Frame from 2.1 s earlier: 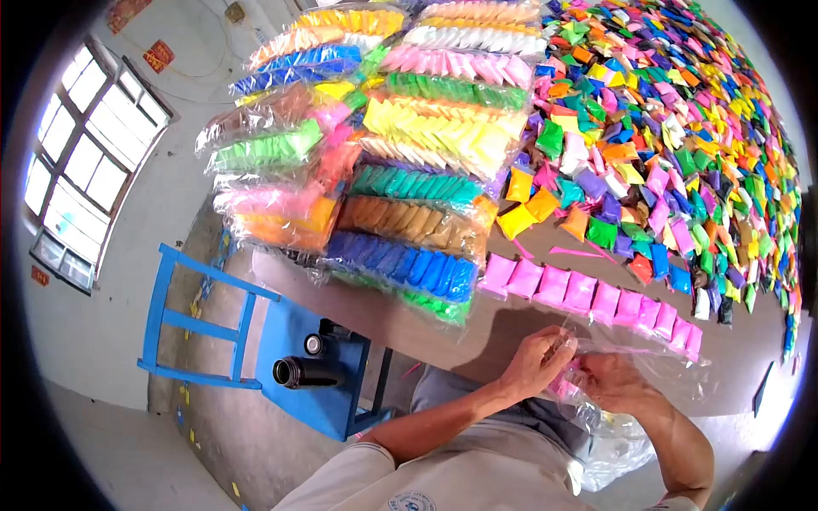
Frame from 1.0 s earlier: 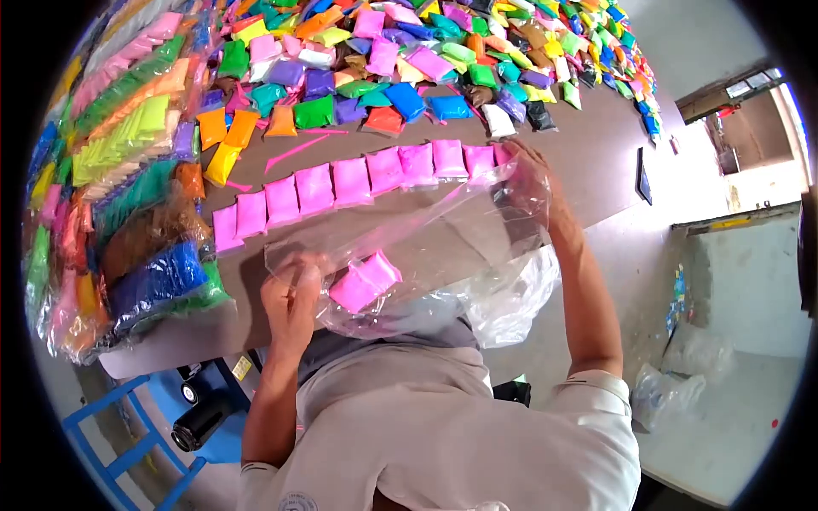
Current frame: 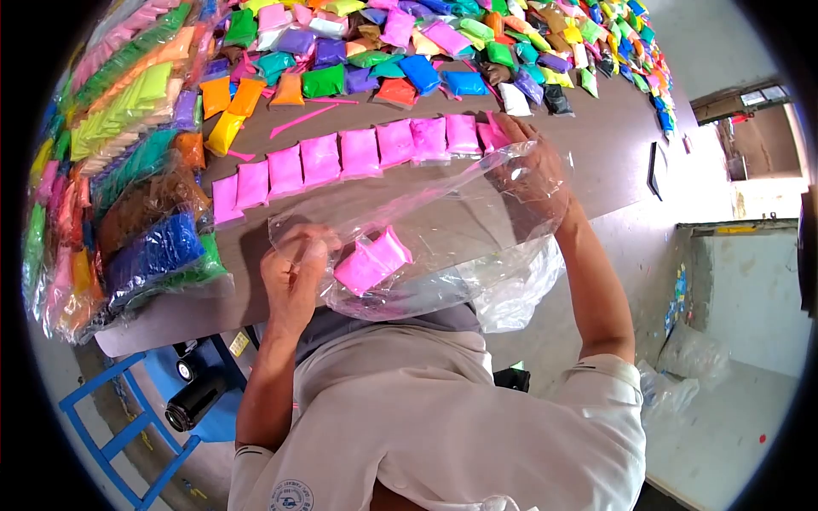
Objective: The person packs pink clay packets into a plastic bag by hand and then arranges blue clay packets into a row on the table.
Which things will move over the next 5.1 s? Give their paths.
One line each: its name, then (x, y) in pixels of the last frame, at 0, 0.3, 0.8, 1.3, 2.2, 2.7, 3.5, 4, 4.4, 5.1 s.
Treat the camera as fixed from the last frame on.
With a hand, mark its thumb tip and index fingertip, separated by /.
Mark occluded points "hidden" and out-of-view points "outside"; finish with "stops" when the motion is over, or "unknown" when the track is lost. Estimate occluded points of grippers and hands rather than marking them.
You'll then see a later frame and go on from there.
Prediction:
clear plastic bag: (422, 236) (412, 235) (396, 235) (398, 235) (413, 251) (407, 254) (404, 254) (401, 257) (390, 238) (376, 248)
pink clay packet: (489, 137) (538, 116) (462, 221) (428, 190) (408, 253) (396, 261) (389, 264) (379, 269) (343, 255) (329, 262)
pink clay packet: (500, 130) (554, 113) (496, 199) (462, 168) (434, 239) (425, 245) (416, 249) (405, 255) (370, 249) (368, 276)
pair of pink clay packets: (372, 261) (369, 260) (369, 256) (368, 259) (356, 271) (352, 274) (350, 277) (345, 278) (323, 266) (318, 275)
left hand: (319, 245)/(332, 246) (315, 245)/(326, 247) (318, 238)/(335, 237) (327, 242)/(334, 245) (328, 238)/(335, 239) (328, 237)/(336, 238) (328, 239)/(333, 242) (326, 238)/(334, 240) (299, 226)/(312, 224) (301, 234)/(309, 232)
right hand: (496, 161)/(496, 117) (544, 119)/(544, 112) (489, 230)/(495, 209) (441, 196)/(466, 191) (421, 253)/(435, 238) (411, 249)/(416, 238) (404, 267)/(417, 247) (387, 271)/(391, 247) (371, 283)/(361, 257) (333, 304)/(329, 258)

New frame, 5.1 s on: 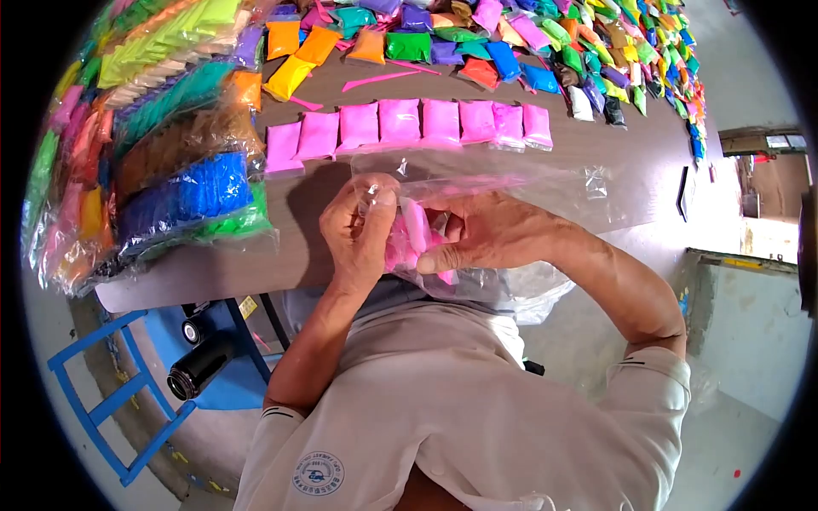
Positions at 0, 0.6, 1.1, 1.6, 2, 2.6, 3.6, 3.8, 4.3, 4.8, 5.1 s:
clear plastic bag: (467, 220) (466, 225) (464, 225) (463, 225) (465, 226) (469, 213) (472, 213) (465, 213) (482, 208) stops
pink clay packet: (536, 126) (536, 126) (536, 126) (536, 126) (536, 126) (536, 126) (536, 126) (536, 126) (536, 126) (528, 112) (513, 118)
pink clay packet: (417, 227) (425, 244) (423, 240) (426, 242) (419, 243) (417, 217) (421, 232) (425, 232) (448, 227) stops
pink clay packet: (437, 249) (437, 259) (437, 252) (441, 241) (436, 238) (433, 214) (436, 226) (440, 230) (476, 222) stops
left hand: (387, 194)/(393, 193) (384, 196)/(390, 197) (385, 199)/(391, 195) (381, 197)/(388, 197) (382, 198)/(387, 200) (377, 184)/(383, 189) (368, 185)/(381, 183) (362, 187)/(375, 185) stops
right hand: (422, 272)/(410, 224) (425, 277)/(400, 205) (440, 272)/(421, 215) (447, 246)/(417, 216) (442, 264)/(425, 228) (438, 245)/(428, 204) (446, 237)/(422, 195) (517, 227)/(493, 195) (556, 141)/(557, 115) (531, 140)/(533, 98) (511, 150)/(515, 105)

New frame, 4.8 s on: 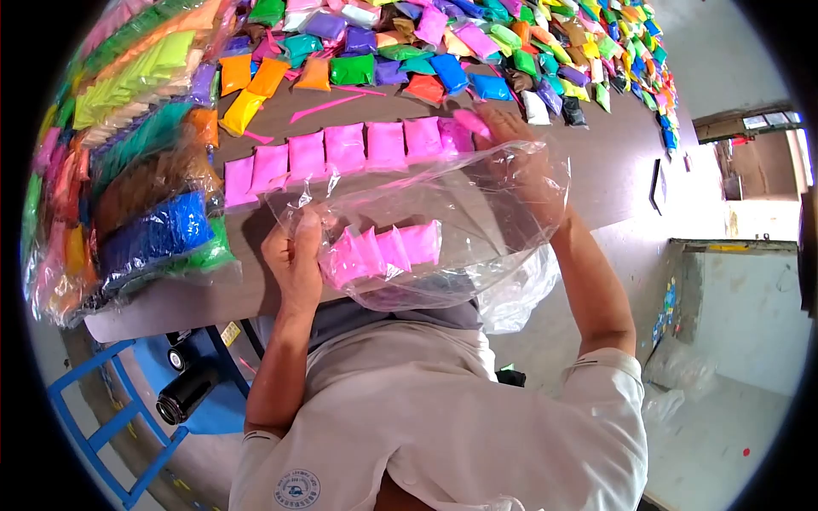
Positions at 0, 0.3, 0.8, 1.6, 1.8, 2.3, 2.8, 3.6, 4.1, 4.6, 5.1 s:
clear plastic bag: (428, 227) (424, 227) (421, 229) (406, 238) (404, 238) (410, 246) (403, 246) (409, 246) (408, 247) (385, 254) (389, 256)
pink clay packet: (452, 137) (450, 138) (558, 100) (463, 239) (444, 233) (407, 261) (396, 272) (408, 264) (382, 276) (370, 276) (368, 279)
pink clay packet: (472, 124) (458, 132) (571, 94) (475, 230) (457, 223) (422, 252) (408, 263) (415, 260) (395, 269) (382, 281) (382, 284)
left hand: (306, 217)/(320, 212) (308, 217)/(321, 211) (310, 218)/(322, 213) (321, 218)/(329, 222) (319, 218)/(325, 222) (320, 219)/(328, 223) (321, 218)/(327, 221) (321, 218)/(328, 218) (312, 219)/(325, 213) (298, 230)/(316, 229) (294, 232)/(314, 229)
right hand: (476, 152)/(475, 110) (457, 165)/(458, 118) (564, 107)/(563, 97) (482, 238)/(489, 219) (451, 241)/(454, 212) (414, 288)/(410, 217) (410, 299)/(400, 240) (427, 284)/(429, 248) (394, 286)/(378, 251) (367, 278)/(364, 252) (372, 282)/(381, 258)

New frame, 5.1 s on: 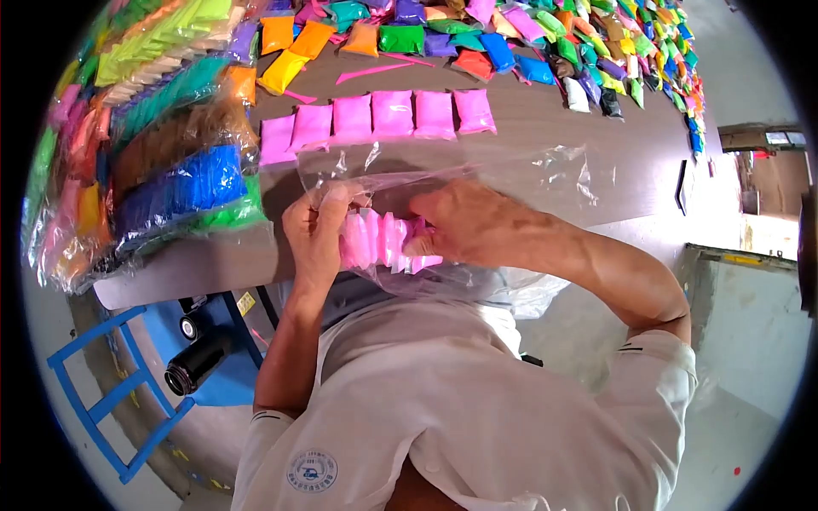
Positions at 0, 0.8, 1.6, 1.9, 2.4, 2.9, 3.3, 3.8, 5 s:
clear plastic bag: (437, 222) (449, 219) (446, 220) (439, 225) (410, 202) (406, 198) (425, 202) (427, 204) (426, 213)
pink clay packet: (433, 114) (433, 114) (449, 117) (639, 130) (475, 137) (475, 202) (451, 202) (444, 223) (453, 224)
pink clay packet: (473, 111) (470, 110) (458, 109) (652, 116) (493, 125) (489, 186) (453, 174) (446, 205) (472, 214)
pink clay packet: (412, 245) (421, 245) (422, 244) (421, 243) (411, 221) (409, 217) (415, 223) hidden hidden
pink clay packet: (426, 252) (436, 244) (436, 243) (435, 243) (425, 217) (422, 213) (428, 219) hidden hidden
left hand: (339, 190)/(359, 190) (335, 194)/(352, 194) (338, 194)/(356, 196) (332, 192)/(354, 192) (315, 192)/(336, 194) (318, 189)/(336, 190) (320, 193)/(342, 194) stops
right hand: (417, 248)/(426, 224) (477, 136)/(468, 98) (449, 131)/(446, 88) (655, 135)/(636, 93) (461, 183)/(465, 108) (470, 229)/(465, 159) (445, 197)/(476, 194) (433, 222)/(450, 192) (466, 233)/(471, 209)

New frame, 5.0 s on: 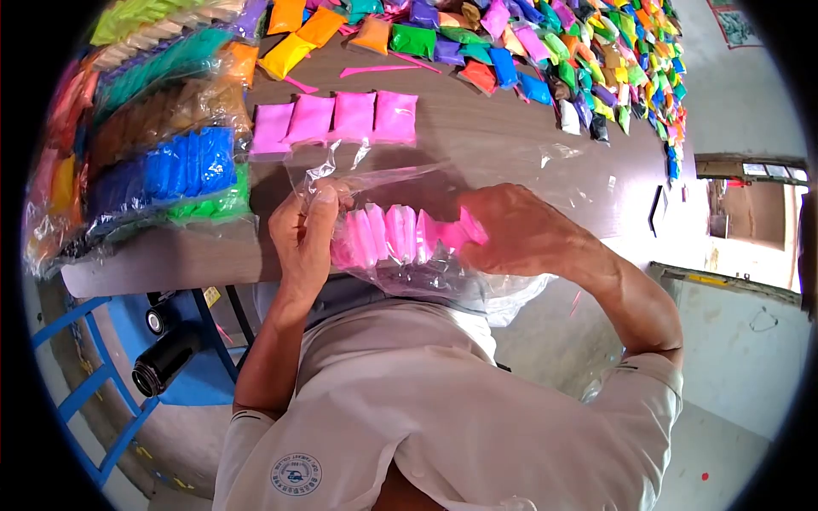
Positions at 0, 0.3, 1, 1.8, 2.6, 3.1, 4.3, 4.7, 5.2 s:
clear plastic bag: (428, 222) (429, 223) (429, 225) (429, 224) (431, 224) (433, 219) (401, 215) stops
pink clay packet: (395, 118) (395, 118) (395, 118) (395, 118) (395, 118) (395, 118) (395, 95) (403, 96) (356, 112)
pink clay packet: (472, 226) (463, 240) (458, 246) (461, 239) (461, 243) (462, 248) (453, 244) stops
right hand: (464, 244)/(469, 220) (464, 276)/(440, 209) (452, 269)/(444, 223) (465, 263)/(456, 222) (461, 263)/(449, 219) (515, 56)/(502, 49) (405, 124)/(392, 80) (417, 116)/(397, 75) (362, 134)/(338, 87)

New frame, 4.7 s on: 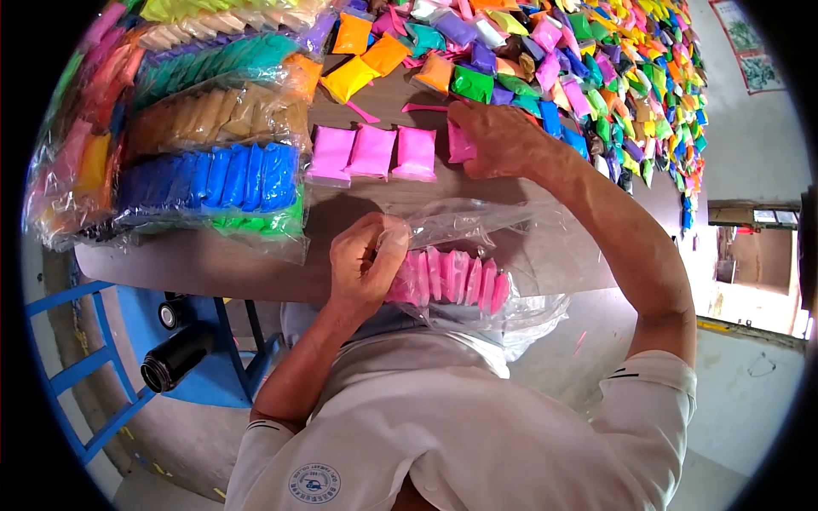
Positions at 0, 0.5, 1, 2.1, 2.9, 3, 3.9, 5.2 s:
clear plastic bag: (456, 258) (457, 261) (485, 267) (482, 273) (480, 273) (481, 274) (464, 263) (487, 272)
pink clay packet: (331, 153) (331, 153) (331, 153) (331, 153) (331, 153) (331, 153) (331, 153) (564, 284)
pink clay packet: (372, 151) (372, 151) (372, 151) (372, 151) (372, 151) (372, 151) (372, 156) (580, 283)
pink clay packet: (415, 152) (411, 160) (606, 179) (517, 302) stops
pink clay packet: (460, 141) (419, 151) (640, 186) (534, 288) (537, 302) (539, 306) (526, 311) (537, 306)
right hand: (472, 162)/(456, 118) (422, 174)/(404, 124) (605, 213)/(596, 137) (526, 293)/(547, 292) (544, 281)/(546, 281) (568, 270)/(556, 267) (377, 178)/(387, 134) (564, 308)/(573, 291)

